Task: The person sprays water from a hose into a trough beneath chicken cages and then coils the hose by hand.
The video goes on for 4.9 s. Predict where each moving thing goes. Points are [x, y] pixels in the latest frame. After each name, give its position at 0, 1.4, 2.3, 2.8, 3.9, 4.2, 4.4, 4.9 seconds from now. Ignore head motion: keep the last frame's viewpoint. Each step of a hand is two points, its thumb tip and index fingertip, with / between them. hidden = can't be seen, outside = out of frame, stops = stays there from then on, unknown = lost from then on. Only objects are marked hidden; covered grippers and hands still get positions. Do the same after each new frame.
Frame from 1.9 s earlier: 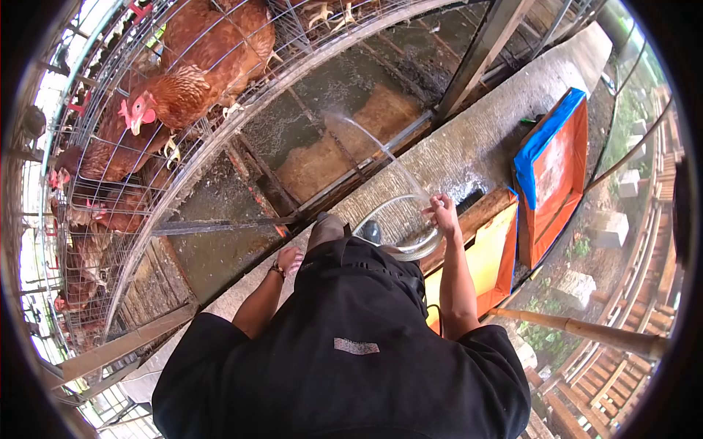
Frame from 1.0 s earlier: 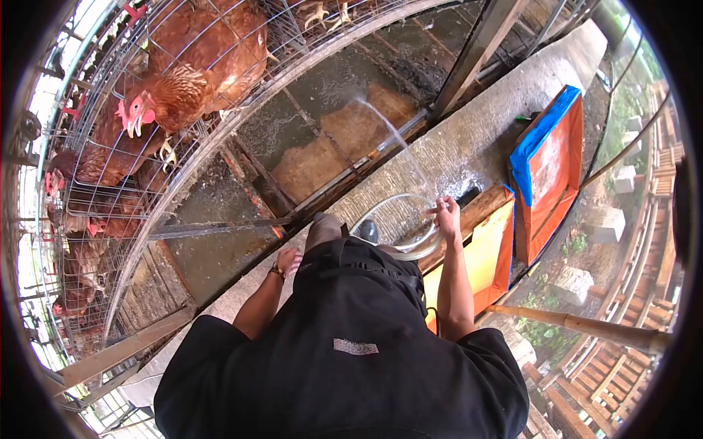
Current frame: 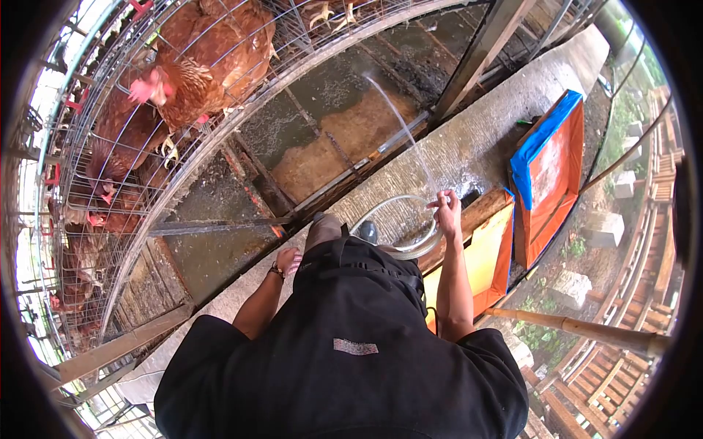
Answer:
right hand: [442, 191]/[441, 196] [436, 183]/[435, 186] [432, 182]/[431, 184] [433, 185]/[433, 189] [429, 181]/[429, 183] [428, 181]/[429, 183] [430, 184]/[430, 187] [435, 191]/[435, 193]

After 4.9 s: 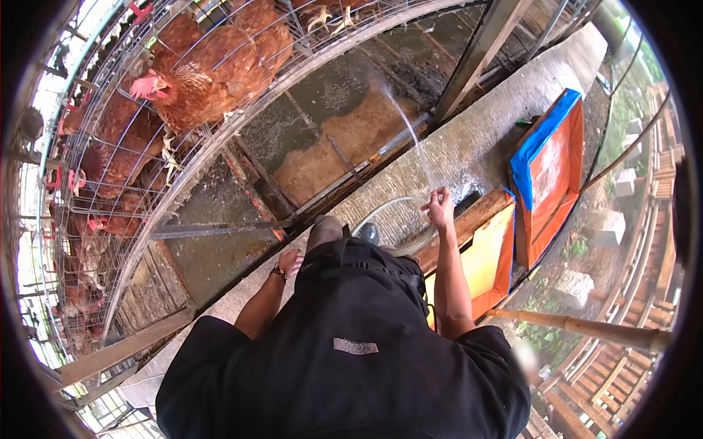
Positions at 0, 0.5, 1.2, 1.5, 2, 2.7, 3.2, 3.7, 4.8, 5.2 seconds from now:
left hand: [300, 250]/[302, 253] [299, 250]/[301, 254] [299, 250]/[301, 253] [300, 249]/[301, 252] [301, 249]/[302, 252] [305, 258]/[304, 263] [303, 255]/[302, 261] [303, 250]/[304, 254] [304, 259]/[306, 263] [307, 263]/[306, 264]
right hand: [434, 192]/[435, 194] [430, 186]/[431, 188] [426, 182]/[426, 183] [424, 181]/[424, 182] [430, 184]/[424, 195] [426, 188]/[432, 196] [431, 196]/[435, 203] stops

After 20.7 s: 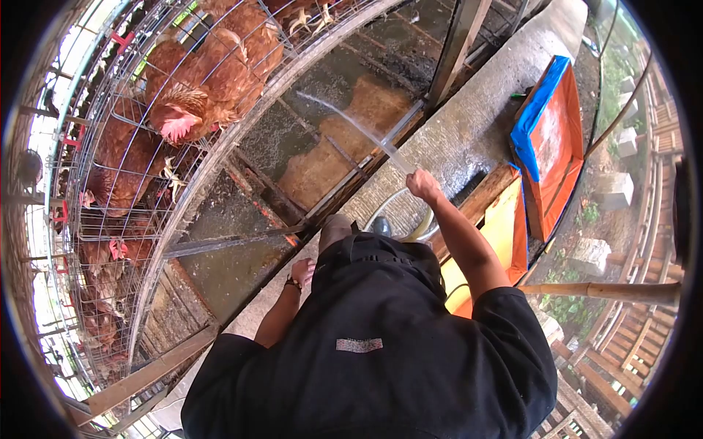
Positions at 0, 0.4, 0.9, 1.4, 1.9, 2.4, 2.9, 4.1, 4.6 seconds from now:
pale translucent water hose: [422, 227] [425, 228] [417, 239] [421, 241] [420, 237] [435, 221] [433, 220] [399, 207] [377, 213]
left hand: [310, 261]/[313, 266] [306, 253]/[309, 257] [351, 175]/[349, 180] [409, 162]/[404, 162] [377, 129]/[370, 141] [278, 268]/[279, 272] [301, 309]/[305, 312] [323, 264]/[315, 255] [361, 252]/[357, 251]
right hand: [410, 175]/[416, 181] [418, 180]/[423, 184] [427, 192]/[433, 200] [413, 180]/[412, 194] [413, 175]/[411, 191] [422, 171]/[424, 171] [415, 172]/[420, 186] [371, 139]/[377, 144] [364, 133]/[368, 141]

